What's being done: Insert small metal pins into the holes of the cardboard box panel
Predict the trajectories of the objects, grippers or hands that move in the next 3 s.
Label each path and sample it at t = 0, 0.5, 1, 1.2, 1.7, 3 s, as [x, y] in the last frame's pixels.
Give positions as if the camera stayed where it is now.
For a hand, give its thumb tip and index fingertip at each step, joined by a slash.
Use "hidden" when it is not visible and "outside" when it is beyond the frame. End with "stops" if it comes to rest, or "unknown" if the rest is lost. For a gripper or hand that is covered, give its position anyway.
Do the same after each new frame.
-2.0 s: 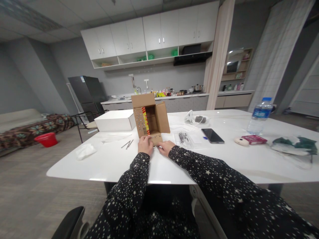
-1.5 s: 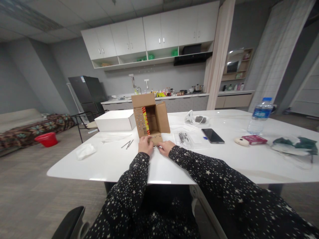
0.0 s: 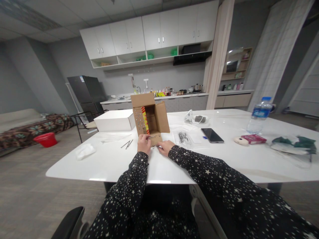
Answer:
left hand: [148, 139]/[150, 137] [148, 139]/[150, 137] [151, 140]/[153, 138] [152, 141]/[155, 140] [153, 143]/[155, 142] [153, 144]/[155, 143]

